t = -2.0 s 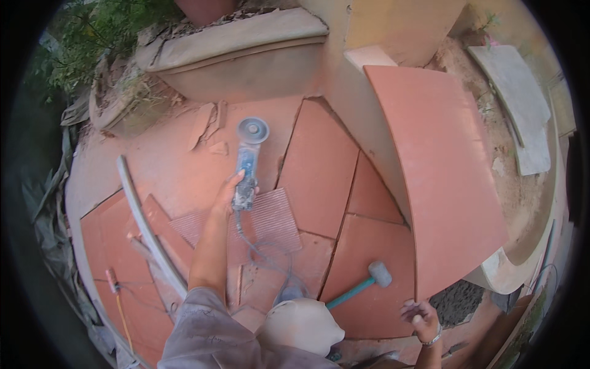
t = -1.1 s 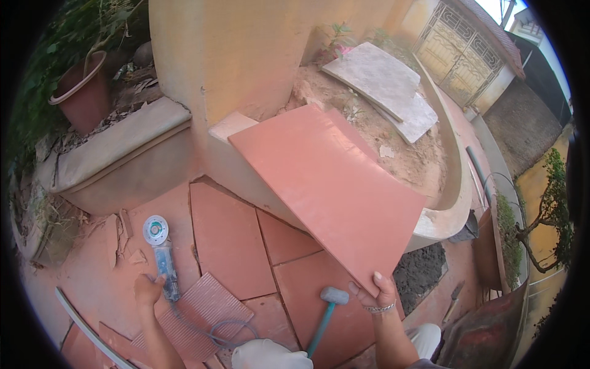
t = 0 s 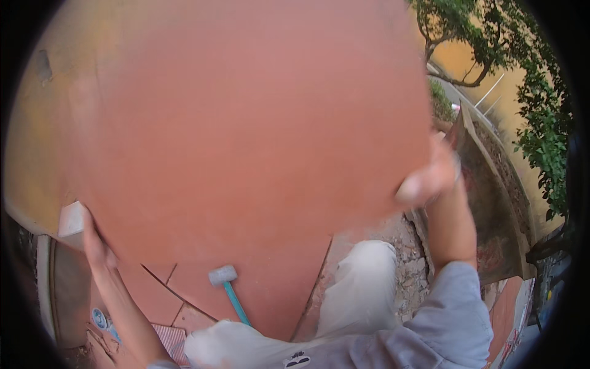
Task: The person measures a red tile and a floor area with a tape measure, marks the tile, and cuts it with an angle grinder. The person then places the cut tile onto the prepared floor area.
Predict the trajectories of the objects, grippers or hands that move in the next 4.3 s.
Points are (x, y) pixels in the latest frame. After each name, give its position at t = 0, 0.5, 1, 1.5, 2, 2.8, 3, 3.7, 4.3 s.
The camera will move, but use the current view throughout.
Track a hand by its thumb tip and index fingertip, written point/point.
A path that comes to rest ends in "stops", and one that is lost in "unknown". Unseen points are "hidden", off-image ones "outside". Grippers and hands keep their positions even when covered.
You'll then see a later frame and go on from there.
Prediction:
large red tile with curved cut edge: (254, 125) (324, 72) (344, 174) (312, 192) (306, 188) (306, 190) (304, 193) (311, 191) (315, 188)
left hand: (81, 207)/(98, 190) (223, 84)/(225, 70) (320, 216)/(315, 216) (295, 228)/(292, 229) (287, 216)/(285, 219) (279, 218)/(279, 228) (281, 218)/(282, 228) (303, 204)/(292, 196) unknown
right hand: (410, 182)/(376, 139) (466, 107)/(438, 79) (392, 169)/(383, 170) (353, 174)/(349, 178) (344, 168)/(342, 176) (345, 172)/(346, 180) (345, 173)/(345, 181) (346, 173)/(347, 180) (348, 173)/(351, 180)

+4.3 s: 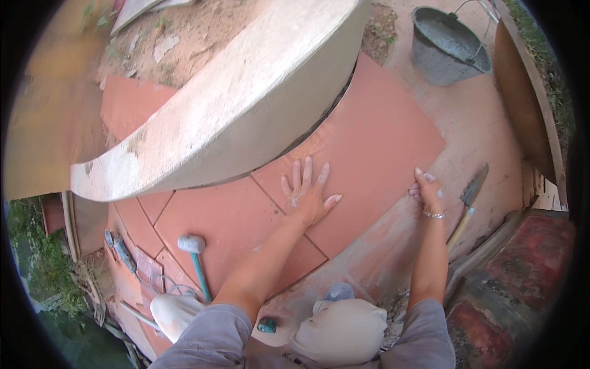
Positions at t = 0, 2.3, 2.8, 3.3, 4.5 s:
large red tile with curved cut edge: (361, 161) (350, 154) (362, 146) (350, 155) (351, 176)

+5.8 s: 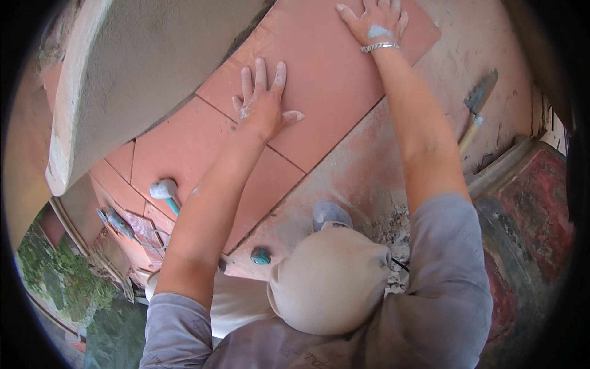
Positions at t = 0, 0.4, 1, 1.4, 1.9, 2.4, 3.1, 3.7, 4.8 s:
large red tile with curved cut edge: (318, 74) (320, 72) (323, 56) (325, 49) (320, 49) (321, 49) (316, 53) (316, 53) (326, 64)
left hand: (295, 115)/(280, 66) (297, 86)/(277, 52) unknown

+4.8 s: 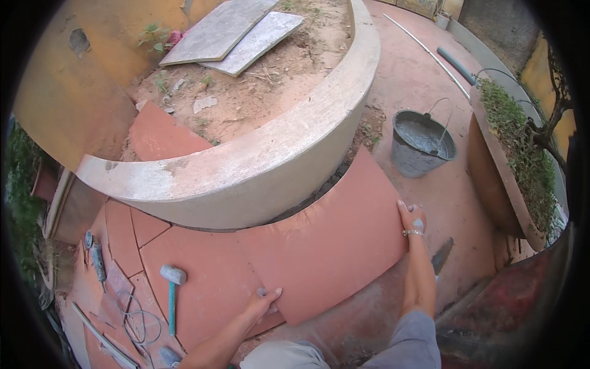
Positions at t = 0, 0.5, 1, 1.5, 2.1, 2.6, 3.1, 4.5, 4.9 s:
large red tile with curved cut edge: (332, 244) (275, 273) (175, 218) (163, 211) (140, 200) (142, 210) (128, 207) (76, 231) (76, 231)
blue angle grinder: (96, 258) (96, 258) (96, 258) (96, 258) (95, 251) (108, 253) (102, 253) (188, 231) (220, 249)
left hand: (279, 289)/(278, 294) (174, 302)/(175, 291) (106, 163)/(105, 171) (123, 150)/(122, 143) (87, 261)/(87, 258) (110, 269)/(104, 265) (103, 268)/(101, 269) (126, 329)/(100, 281) (178, 336)/(149, 323)
right hand: (398, 203)/(407, 215) (399, 254)/(393, 251) (216, 271)/(219, 267) (156, 275)/(163, 271) (143, 262)/(148, 263) (141, 271)/(148, 267) (128, 264)/(135, 267) (125, 279)/(139, 251) (155, 295)/(174, 268)

